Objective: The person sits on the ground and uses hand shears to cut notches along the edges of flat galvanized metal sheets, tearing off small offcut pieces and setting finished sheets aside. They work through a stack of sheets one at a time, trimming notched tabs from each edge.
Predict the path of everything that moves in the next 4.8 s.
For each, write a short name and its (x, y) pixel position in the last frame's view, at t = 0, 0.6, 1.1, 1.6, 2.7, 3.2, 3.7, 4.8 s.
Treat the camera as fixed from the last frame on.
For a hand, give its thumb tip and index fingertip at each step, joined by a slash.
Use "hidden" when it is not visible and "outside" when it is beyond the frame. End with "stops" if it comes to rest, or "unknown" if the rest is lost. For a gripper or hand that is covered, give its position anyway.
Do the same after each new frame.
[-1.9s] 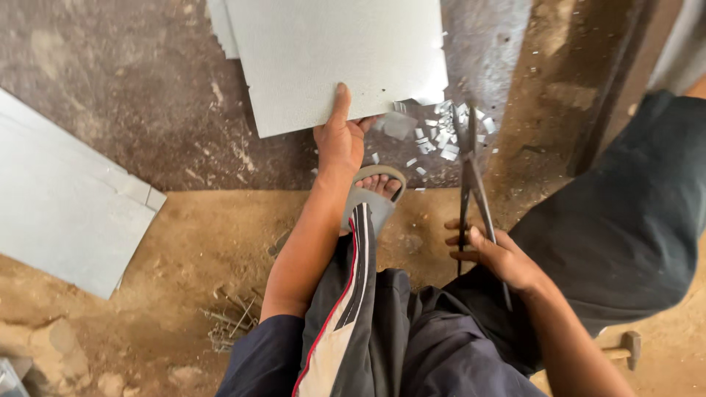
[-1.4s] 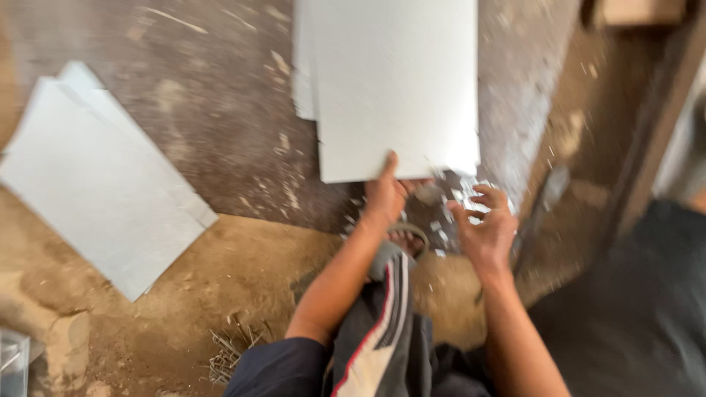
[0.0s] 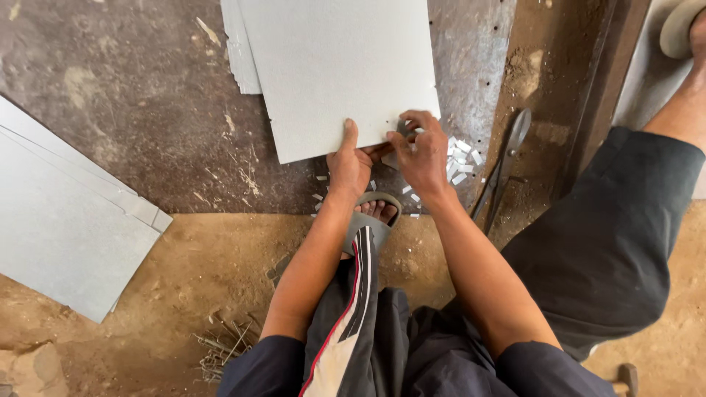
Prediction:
long metal hand shears: (502, 168) (502, 168) (501, 170) (501, 176) (420, 172) (411, 174) (513, 166) (502, 153)
notched galvanized metal sheet: (342, 68) (340, 67) (333, 72) (332, 74) (324, 73) (325, 71) (331, 68) (353, 21)
left hand: (349, 111)/(370, 109) (342, 108)/(369, 125) (409, 106)/(394, 94) (402, 120)/(396, 83) (392, 105)/(380, 87) (393, 110)/(380, 85) (396, 103)/(385, 85) (314, 108)/(300, 82)
right hand: (388, 131)/(395, 122) (439, 189)/(461, 170) (467, 202)/(495, 204) (467, 211)/(478, 219) (422, 217)/(426, 232) (416, 224)/(421, 230) (479, 195)/(481, 219) (414, 97)/(419, 106)

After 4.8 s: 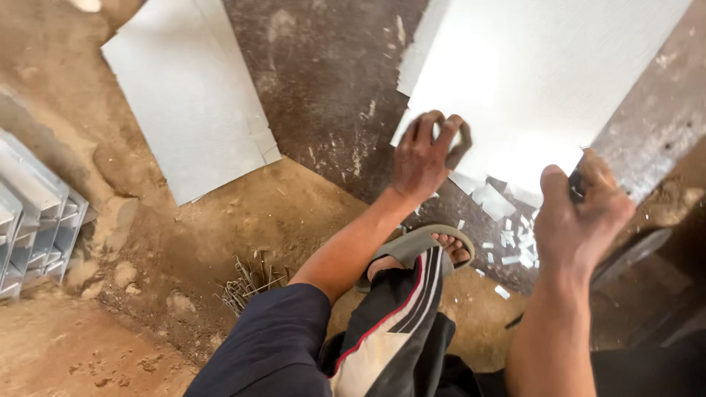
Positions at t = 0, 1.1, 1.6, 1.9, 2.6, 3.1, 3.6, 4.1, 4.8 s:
notched galvanized metal sheet: (541, 83) (482, 74) (506, 70) (475, 107) (461, 126) (461, 125) (463, 118) stops
small notched metal template strip: (488, 196) (488, 196) (488, 196) (488, 196) (488, 196) (488, 196) (469, 193) (482, 174) (503, 178)
left hand: (456, 137)/(460, 110) (383, 137)/(383, 137) (396, 135)/(386, 116) (406, 153)/(392, 113) (409, 157)/(394, 111) (398, 153)/(385, 110) (472, 215)/(499, 202) (486, 169)/(502, 166) (505, 186)/(517, 178)
right hand: (562, 174)/(561, 184) (512, 173)/(519, 188) (513, 168)/(530, 160) (508, 181)/(538, 159) (501, 189)/(549, 146) (499, 193)/(542, 153) (501, 182)/(545, 137) (508, 180)/(554, 148) (510, 181)/(547, 149)

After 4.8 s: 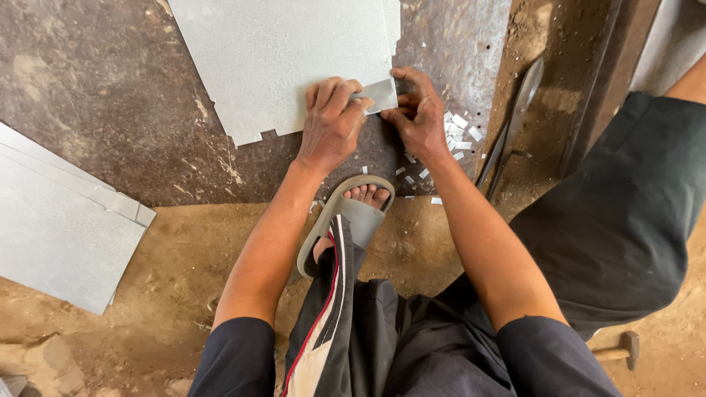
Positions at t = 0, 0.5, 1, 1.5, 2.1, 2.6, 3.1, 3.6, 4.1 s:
long metal hand shears: (510, 124) (510, 124) (510, 124) (510, 124) (510, 124) (506, 141) (514, 146) (477, 176) (414, 178)
small notched metal template strip: (373, 97) (376, 97) (365, 101) (357, 104) stops
left hand: (373, 108)/(377, 95) (374, 113)/(383, 96) (363, 114)/(361, 104) (364, 119)/(352, 104) (370, 94)/(369, 82) (369, 98)/(363, 82) (371, 95)/(369, 84) (369, 98)/(371, 85) (372, 97)/(377, 89)
right hand: (374, 101)/(385, 48) (375, 101)/(386, 46) (378, 89)/(394, 65) (379, 92)/(394, 67) (399, 103)/(417, 81) (471, 176)/(495, 188) (502, 169)/(496, 168) (459, 206)/(441, 210) (408, 213)/(402, 212)

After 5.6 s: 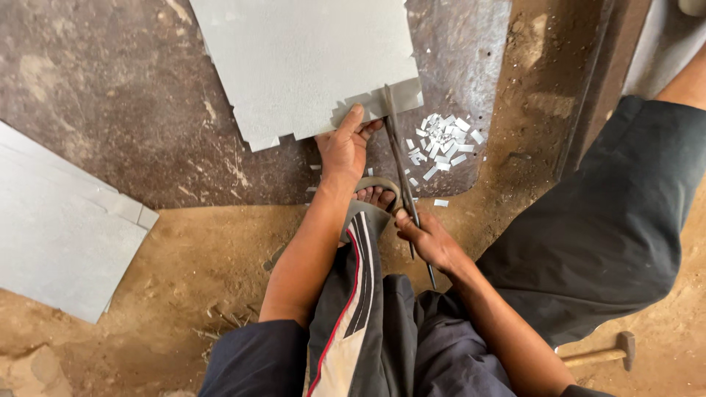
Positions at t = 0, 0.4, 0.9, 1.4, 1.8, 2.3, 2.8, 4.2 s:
long metal hand shears: (403, 176) (402, 171) (392, 177) (391, 176) (399, 177) (474, 180) (424, 156) (369, 134)
notched galvanized metal sheet: (309, 64) (313, 69) (316, 68) (316, 67) (316, 67) (301, 65) (249, 100) (272, 116)
small notched metal template strip: (377, 103) (378, 104) (384, 103) (384, 101) (387, 100) (387, 149) stops
left hand: (359, 97)/(353, 85) (362, 95)/(356, 84) (368, 95)/(360, 93) (367, 94)/(358, 92) (352, 90)/(354, 96) (349, 120)/(334, 111) (254, 135)/(257, 136) (250, 140)/(255, 144)
right hand: (399, 211)/(399, 219) (394, 208)/(409, 231) (396, 220)/(393, 225) (385, 214)/(401, 233) (405, 217)/(395, 220) (464, 221)/(445, 215) (466, 184)/(456, 174) (401, 136)/(417, 134)

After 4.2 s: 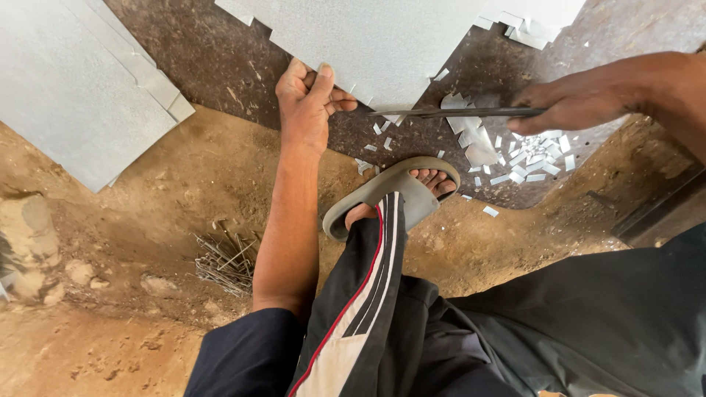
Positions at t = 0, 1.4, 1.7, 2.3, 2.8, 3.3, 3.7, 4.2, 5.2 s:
long metal hand shears: (463, 112) (484, 179) (479, 180) (487, 178) (496, 184) (493, 188) (496, 193) (502, 210) (604, 196)
notched galvanized metal sheet: (364, 44) (469, 24) (460, 31) (439, 50) (416, 81) (407, 78) (414, 78) outside outside
left hand: (328, 64)/(331, 70) (472, 102)/(478, 111) (455, 72)/(458, 54) (423, 83)/(415, 60) (397, 113)/(386, 91) (387, 105)/(375, 79) (394, 104)/(382, 78) (466, 34)/(451, 2) (512, 47)/(509, 31)
right hand: (499, 130)/(508, 130) (465, 207)/(446, 211) (453, 211)/(451, 228) (491, 237)/(491, 245) (556, 216)/(550, 204) (515, 214)/(519, 227) (507, 216)/(531, 223) (483, 242)/(458, 232) (493, 88)/(501, 98)

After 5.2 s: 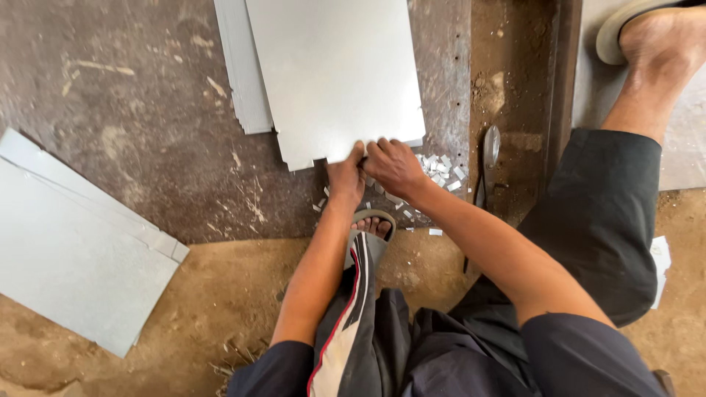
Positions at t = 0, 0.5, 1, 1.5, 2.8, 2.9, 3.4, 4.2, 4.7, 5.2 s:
long metal hand shears: (484, 182) (484, 182) (485, 193) (482, 192) (409, 186) (441, 209) (480, 166) stops
notched galvanized metal sheet: (339, 75) (341, 90) (331, 87) (330, 89) (330, 97) (331, 99) (329, 90) (233, 91) (203, 95) (270, 100)
left hand: (365, 128)/(362, 121) (360, 133)/(363, 126) (343, 167)/(344, 168) (378, 130)/(362, 110) (376, 125)/(360, 94) (377, 124)/(360, 100) (333, 126)/(320, 116) (250, 136)/(249, 131) (225, 134)/(211, 117) (287, 132)/(274, 112)
right hand: (369, 152)/(375, 155) (403, 164)/(408, 159) (466, 223)/(491, 224) (475, 217)/(475, 213) (421, 227)/(434, 247) (434, 220)/(441, 245) (419, 160)/(436, 139) (309, 182)/(309, 159) (368, 198)/(367, 198) (386, 211)/(384, 214)

